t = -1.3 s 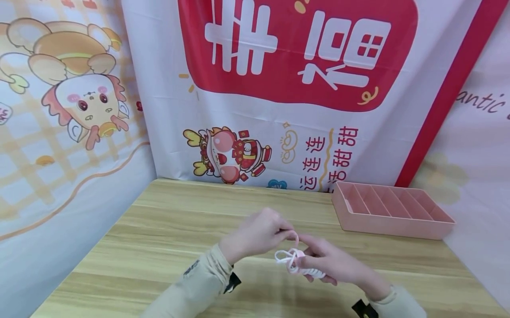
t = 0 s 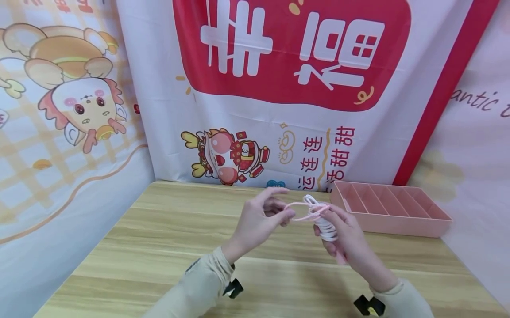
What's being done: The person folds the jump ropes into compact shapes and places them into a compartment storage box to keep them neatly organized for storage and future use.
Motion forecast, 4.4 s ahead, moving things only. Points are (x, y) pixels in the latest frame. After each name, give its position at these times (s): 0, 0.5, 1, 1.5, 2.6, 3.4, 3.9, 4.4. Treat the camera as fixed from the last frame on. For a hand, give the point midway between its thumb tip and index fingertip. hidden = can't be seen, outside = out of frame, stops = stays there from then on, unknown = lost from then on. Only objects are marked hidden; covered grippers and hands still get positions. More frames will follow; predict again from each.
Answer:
pink and white jump rope: (326, 228) (321, 231) (322, 230) (318, 231) (317, 232) (319, 230) (313, 236) (311, 240)
left hand: (291, 209) (287, 210) (285, 205) (277, 200) (277, 191) (282, 197) (289, 210) (288, 213)
right hand: (312, 210) (307, 214) (307, 212) (303, 213) (304, 212) (307, 210) (301, 217) (295, 223)

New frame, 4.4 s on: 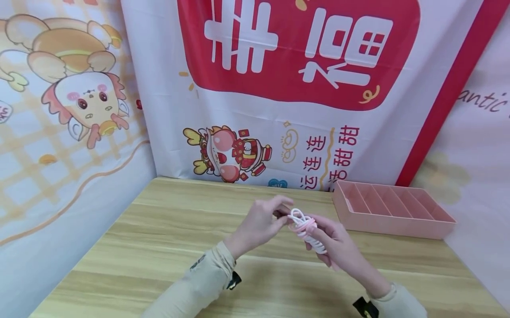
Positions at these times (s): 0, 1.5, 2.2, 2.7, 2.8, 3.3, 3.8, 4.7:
pink and white jump rope: (314, 240) (326, 233) (339, 219) (337, 221) (337, 221) (336, 221) (327, 220) (323, 222)
left hand: (291, 213) (286, 219) (300, 231) (307, 243) (307, 244) (306, 230) (281, 200) (271, 199)
right hand: (298, 222) (311, 213) (329, 200) (329, 201) (328, 201) (326, 205) (317, 209) (314, 213)

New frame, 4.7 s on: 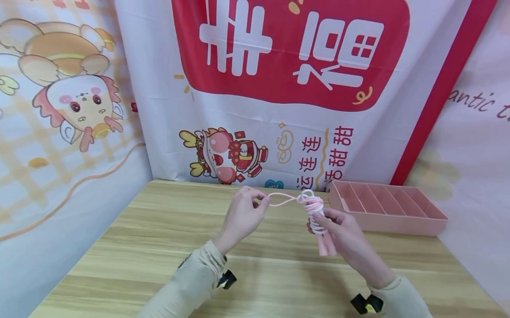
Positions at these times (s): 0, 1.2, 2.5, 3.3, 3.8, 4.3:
pink and white jump rope: (318, 222) (316, 225) (351, 211) (363, 205) (364, 200) (358, 197)
left hand: (266, 200) (261, 201) (255, 193) (243, 205) (242, 207) (242, 210)
right hand: (309, 213) (306, 215) (343, 202) (356, 198) (357, 193) (347, 189)

